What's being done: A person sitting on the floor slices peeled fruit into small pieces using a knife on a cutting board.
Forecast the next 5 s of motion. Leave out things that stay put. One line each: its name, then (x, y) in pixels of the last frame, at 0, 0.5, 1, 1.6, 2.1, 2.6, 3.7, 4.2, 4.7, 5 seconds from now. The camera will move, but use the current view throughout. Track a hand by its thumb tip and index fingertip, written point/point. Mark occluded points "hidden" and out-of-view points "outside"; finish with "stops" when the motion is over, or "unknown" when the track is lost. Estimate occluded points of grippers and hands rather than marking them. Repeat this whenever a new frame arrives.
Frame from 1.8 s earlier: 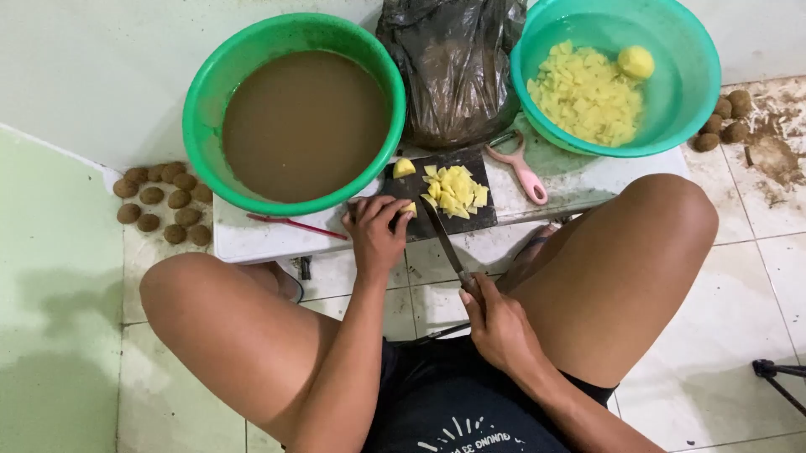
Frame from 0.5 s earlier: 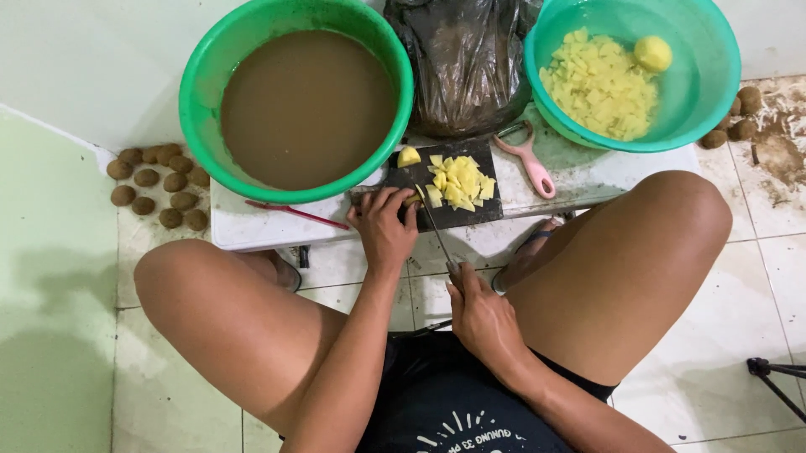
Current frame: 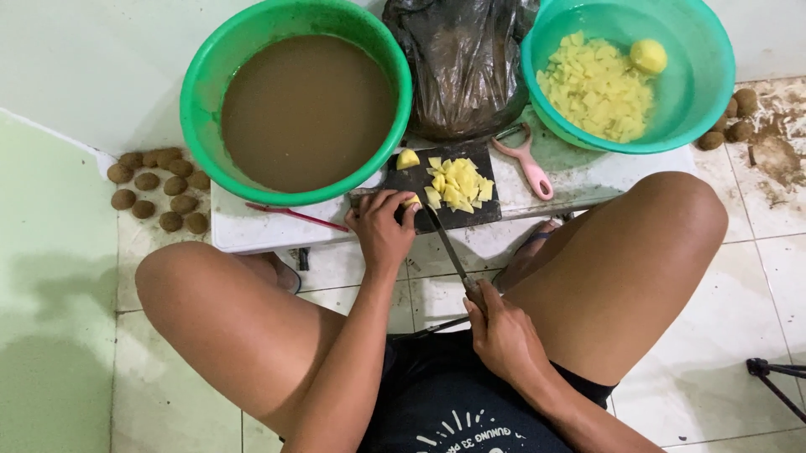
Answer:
kitchen knife: (455, 258) (447, 251) (441, 248) (457, 252) (447, 253) (441, 251) (449, 253) (445, 253) (444, 256) (453, 260)
right hand: (471, 305)/(478, 286) (459, 296)/(471, 272) (448, 284)/(460, 263) (472, 300)/(484, 279) (459, 296)/(470, 273) (446, 288)/(460, 264) (461, 298)/(473, 272) (455, 296)/(468, 270) (456, 300)/(469, 273) (469, 309)/(479, 286)

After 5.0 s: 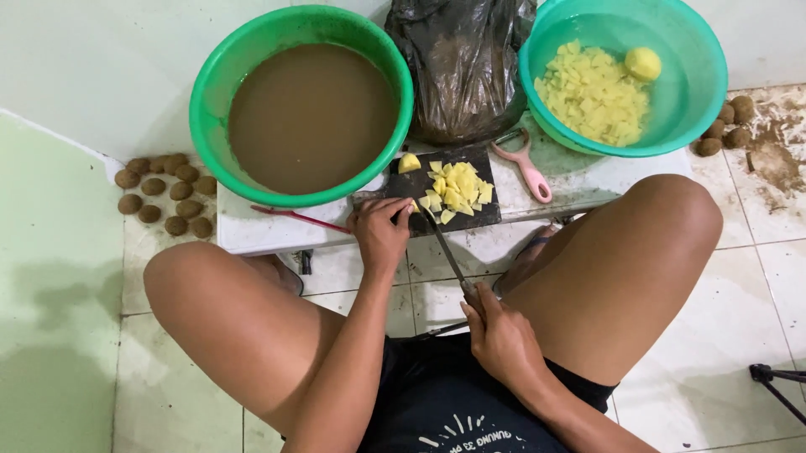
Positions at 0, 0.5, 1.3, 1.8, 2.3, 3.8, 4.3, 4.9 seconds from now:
right hand: (469, 310)/(479, 288) (459, 298)/(469, 274) (448, 292)/(463, 269) (470, 311)/(480, 289) (458, 301)/(470, 276) (461, 303)/(472, 280) (452, 294)/(464, 272) (468, 311)/(479, 288)

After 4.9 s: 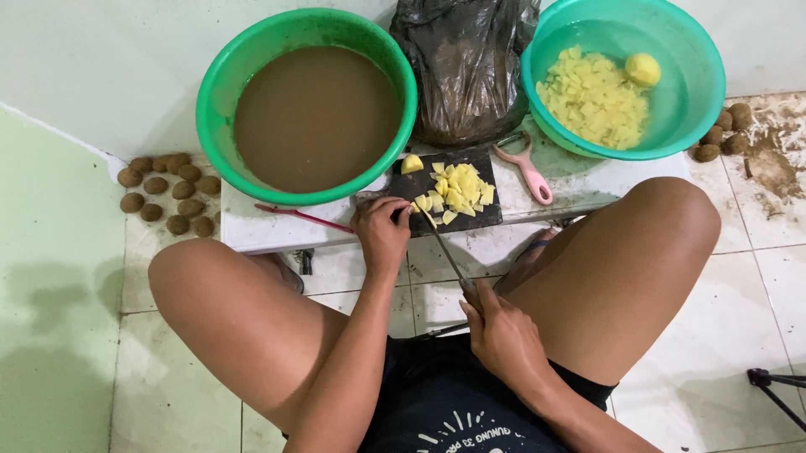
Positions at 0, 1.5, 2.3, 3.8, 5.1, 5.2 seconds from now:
right hand: (467, 307)/(478, 286) (457, 296)/(470, 269) (450, 291)/(463, 268) (466, 306)/(474, 282) stops

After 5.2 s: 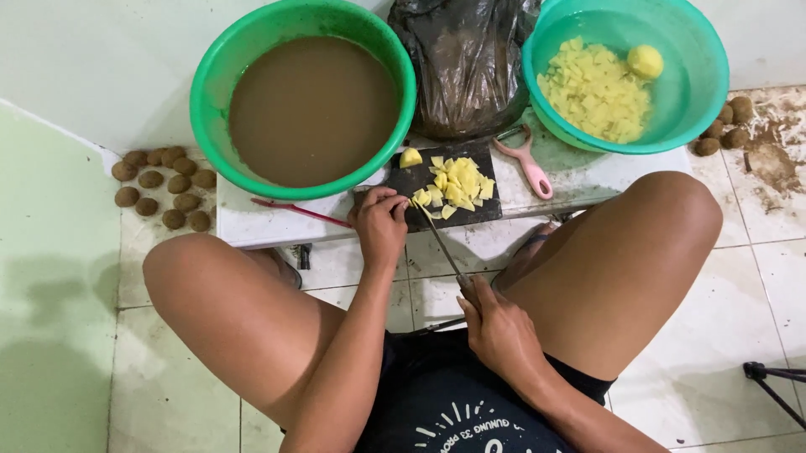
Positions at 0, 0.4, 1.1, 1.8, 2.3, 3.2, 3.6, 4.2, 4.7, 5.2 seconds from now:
kitchen knife: (450, 257) (444, 253) (455, 256) (457, 238) (485, 216) (549, 217) (540, 226) (490, 239) (450, 249) (454, 248)
peeled potato wedge: (407, 159) (407, 159) (407, 159) (407, 159) (407, 159) (414, 157) (416, 163) (399, 188) (397, 195) (407, 192)
left hand: (403, 207)/(407, 203) (401, 207)/(405, 200) (405, 199)/(405, 199) (392, 194)/(394, 187) (443, 204)/(447, 198) (438, 189)/(424, 161) (414, 174)/(414, 156) (394, 203)/(397, 183) (391, 199)/(394, 189) (403, 195)/(405, 185)
right hand: (465, 305)/(476, 280) (456, 294)/(469, 268) (464, 299)/(474, 275) (468, 273)/(476, 253) (506, 266)/(509, 229) (579, 279)/(587, 242) (564, 283)/(576, 246) (506, 289)/(516, 259) (471, 289)/(478, 272) (463, 286)/(470, 283)

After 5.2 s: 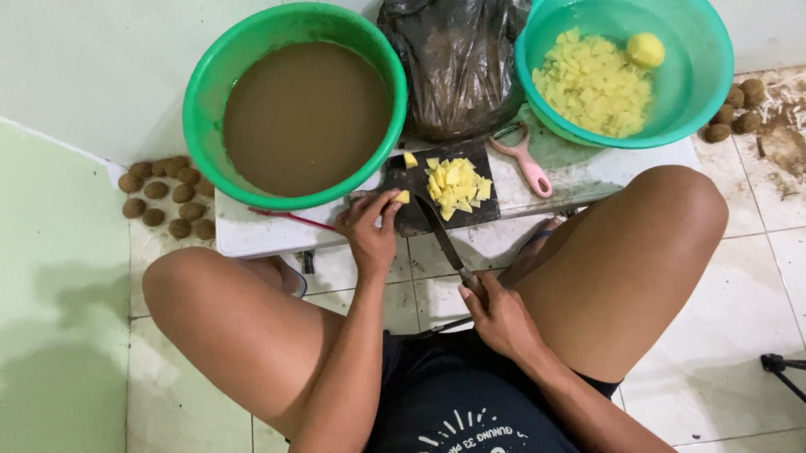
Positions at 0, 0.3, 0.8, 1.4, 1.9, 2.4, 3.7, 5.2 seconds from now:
kitchen knife: (451, 252) (451, 247) (443, 246) (438, 251) (432, 243) (435, 247) (432, 244) (439, 255)
right hand: (462, 290)/(469, 286) (464, 288)/(470, 278) (455, 288)/(461, 271) (447, 292)/(457, 274) (441, 282)/(453, 266) (444, 289)/(458, 272) (439, 283)/(453, 264) (454, 302)/(464, 278)

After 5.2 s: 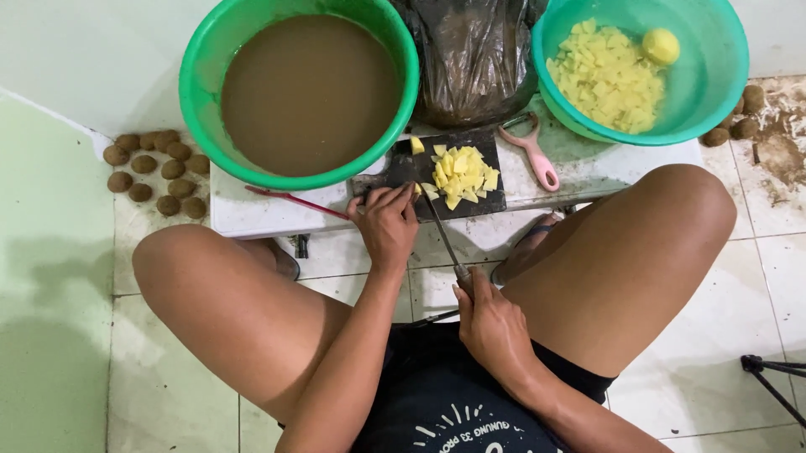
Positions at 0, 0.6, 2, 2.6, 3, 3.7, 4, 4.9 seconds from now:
kitchen knife: (448, 245) (447, 244) (445, 242) (450, 249) (460, 241) (445, 242) (438, 233) (455, 249)
right hand: (461, 294)/(473, 270) (455, 286)/(470, 264) (451, 282)/(467, 263) (459, 290)/(471, 276) (475, 291)/(485, 277) (455, 284)/(469, 264) (446, 271)/(460, 252) (471, 294)/(481, 288)

